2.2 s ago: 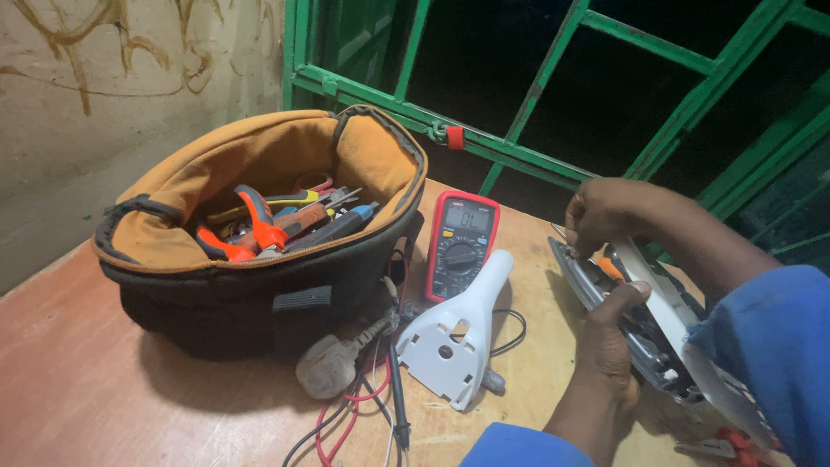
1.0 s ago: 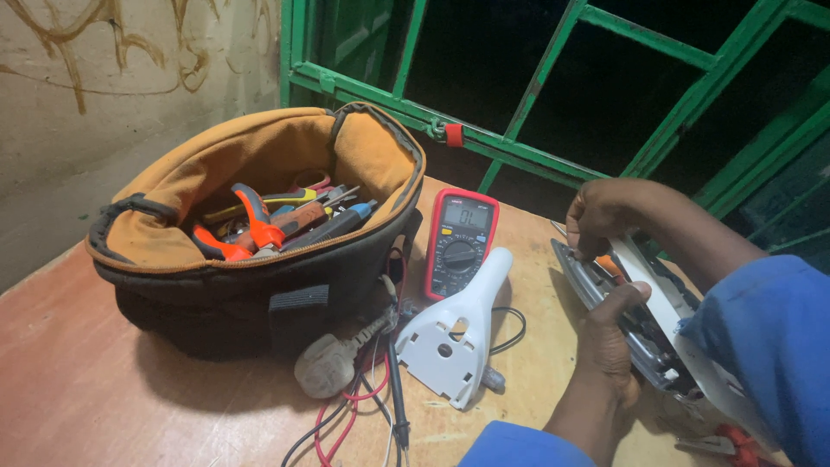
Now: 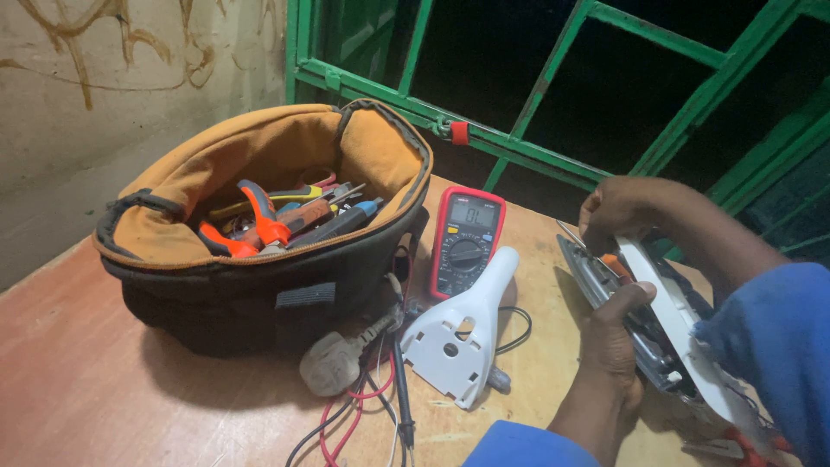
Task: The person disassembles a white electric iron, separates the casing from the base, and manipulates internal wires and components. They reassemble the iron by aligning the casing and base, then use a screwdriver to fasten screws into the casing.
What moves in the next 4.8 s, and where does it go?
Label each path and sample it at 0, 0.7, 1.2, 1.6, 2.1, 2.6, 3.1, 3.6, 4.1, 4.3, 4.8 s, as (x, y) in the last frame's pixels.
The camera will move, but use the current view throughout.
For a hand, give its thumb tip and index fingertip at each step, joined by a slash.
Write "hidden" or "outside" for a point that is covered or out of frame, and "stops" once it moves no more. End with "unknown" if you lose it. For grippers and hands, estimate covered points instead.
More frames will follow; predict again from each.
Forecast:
right hand: (594, 248)/(582, 244) (581, 238)/(576, 231) (580, 228)/(577, 233) (584, 221)/(583, 231) (589, 233)/(582, 229) (586, 235)/(583, 233) (592, 230)/(587, 230) (587, 234)/(583, 231) (588, 242)/(580, 232) stops

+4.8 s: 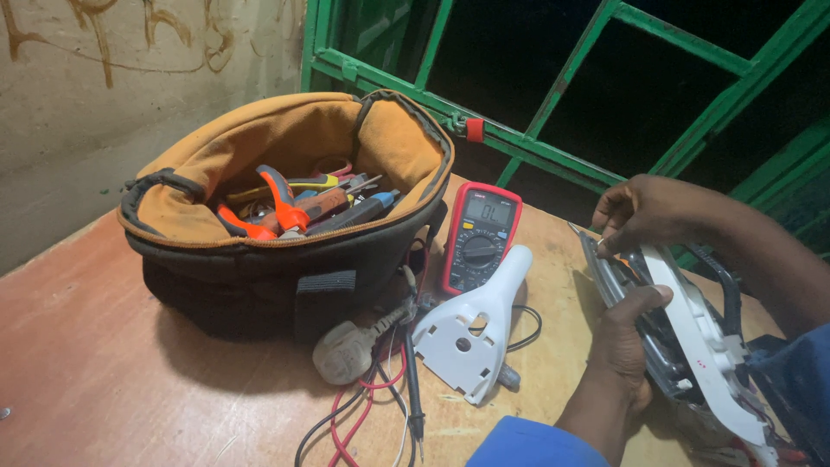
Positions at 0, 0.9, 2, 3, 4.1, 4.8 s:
white plastic iron casing: (695, 328) (694, 326) (667, 318) (660, 325) (659, 333) (674, 316)
grey metal iron base with wiring: (645, 327) (647, 325) (631, 319) (631, 329) (637, 333) (638, 309)
left hand: (666, 295)/(666, 293) (660, 288)/(674, 288) (589, 260)/(618, 251) (584, 264)/(617, 259) (585, 265)/(650, 255) (590, 262)/(641, 252)
right hand: (604, 249)/(596, 232) (637, 266)/(654, 269) (609, 253)/(629, 286) (595, 266)/(630, 261) (602, 255)/(599, 268) (637, 244)/(646, 295)

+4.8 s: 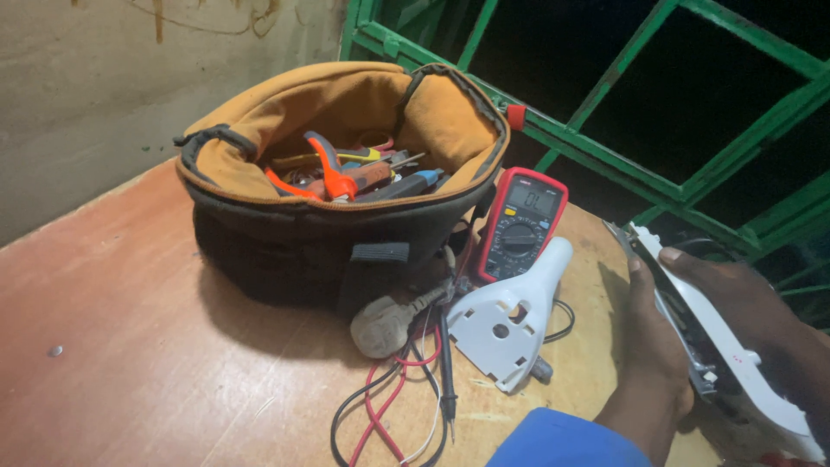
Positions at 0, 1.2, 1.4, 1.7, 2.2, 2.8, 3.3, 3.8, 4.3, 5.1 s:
white plastic iron casing: (715, 327) hidden hidden (712, 331) (714, 332) (733, 326) (723, 330) (712, 333) (692, 338) (694, 319)
grey metal iron base with wiring: (677, 317) (672, 316) (671, 315) (675, 318) (671, 315) (672, 312) (673, 313) (677, 323) (684, 359) (682, 343)
left hand: (630, 263)/(685, 257) (620, 261)/(679, 254) (623, 260)/(676, 253) (626, 256)/(685, 254) (628, 254)/(692, 258) (625, 254)/(685, 248) (628, 255)/(693, 258) (626, 259)/(682, 256) (621, 255)/(656, 253) (647, 255)/(635, 250)

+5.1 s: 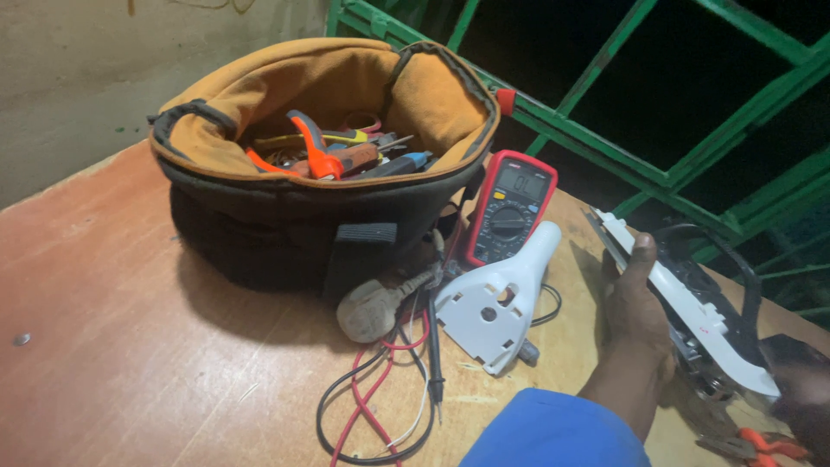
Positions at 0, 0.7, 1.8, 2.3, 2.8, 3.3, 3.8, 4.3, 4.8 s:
white plastic iron casing: (685, 304) (726, 300) (722, 301) (724, 300) (725, 299) (733, 297) (725, 294) (719, 289) (697, 281)
grey metal iron base with wiring: (673, 327) (696, 313) (686, 307) (688, 307) (692, 305) (697, 303) (694, 303) (686, 301) (665, 294)
left hand: (641, 240)/(629, 236) (661, 231)/(670, 234) (661, 236)/(680, 249) (664, 236)/(665, 236) (675, 235)/(670, 239) (685, 230)/(670, 237) (674, 233)/(677, 235) (661, 232)/(698, 259) (642, 228)/(652, 228)

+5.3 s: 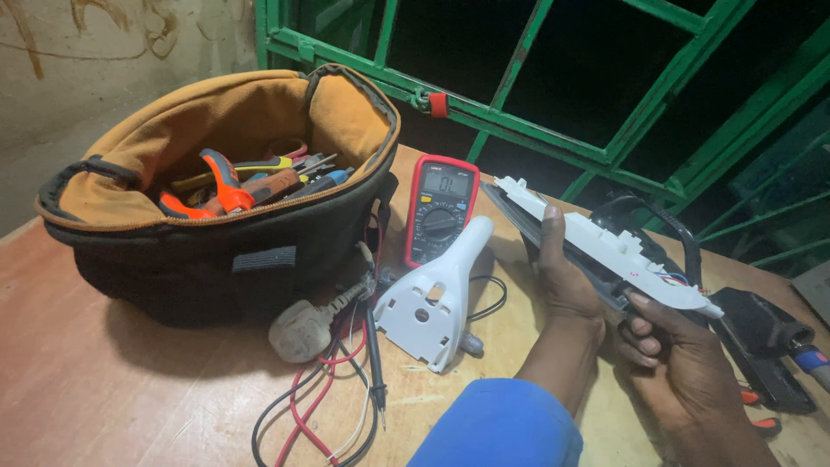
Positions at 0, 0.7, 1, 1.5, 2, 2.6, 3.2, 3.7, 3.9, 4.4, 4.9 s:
left hand: (550, 211)/(571, 211) (553, 212)/(575, 216) (552, 212)/(567, 210) (553, 211)/(576, 214) (553, 212)/(572, 212) (560, 213)/(576, 213) (557, 213)/(574, 213) (554, 214)/(577, 217) (554, 214)/(578, 218) (555, 214)/(588, 225) (557, 215)/(581, 217)
right hand: (634, 303)/(645, 290) (635, 300)/(635, 298) (630, 299)/(629, 298) (634, 296)/(634, 291) (632, 300)/(631, 296) (643, 307)/(648, 306) (634, 308)/(630, 306) (634, 306)/(627, 305) (648, 305)/(638, 310) stops

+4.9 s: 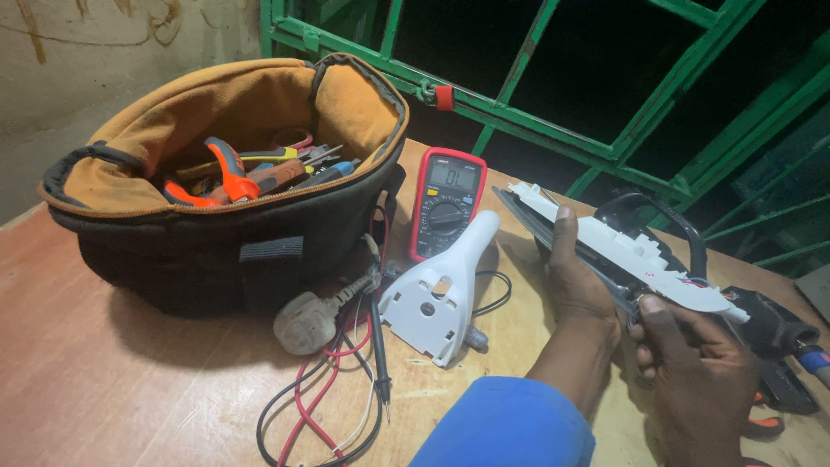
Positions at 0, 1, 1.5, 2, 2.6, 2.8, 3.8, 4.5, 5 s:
white plastic iron casing: (625, 253) (624, 255) (633, 263) (617, 262) (619, 277) (621, 276) (561, 236) (539, 232) (512, 207)
grey metal iron base with wiring: (600, 274) (599, 276) (612, 285) (604, 284) (616, 327) (615, 323) hidden hidden hidden
small round metal speaker: hidden hidden hidden hidden hidden hidden (656, 328) (661, 352) (661, 352)
left hand: (564, 211)/(587, 214) (559, 212)/(582, 207) (575, 222)/(600, 227) (573, 220)/(601, 218) (603, 233)/(611, 236) (611, 239)/(616, 245) (578, 177)/(552, 182) (571, 171)/(536, 184) (542, 144)/(531, 159)
right hand: (649, 296)/(641, 305) (661, 315)/(687, 309) (692, 279)/(689, 239) (658, 316)/(657, 249) (633, 327)/(642, 263) (633, 332)/(648, 265) (660, 340)/(650, 300) (643, 285)/(647, 266) (562, 307)/(544, 284)

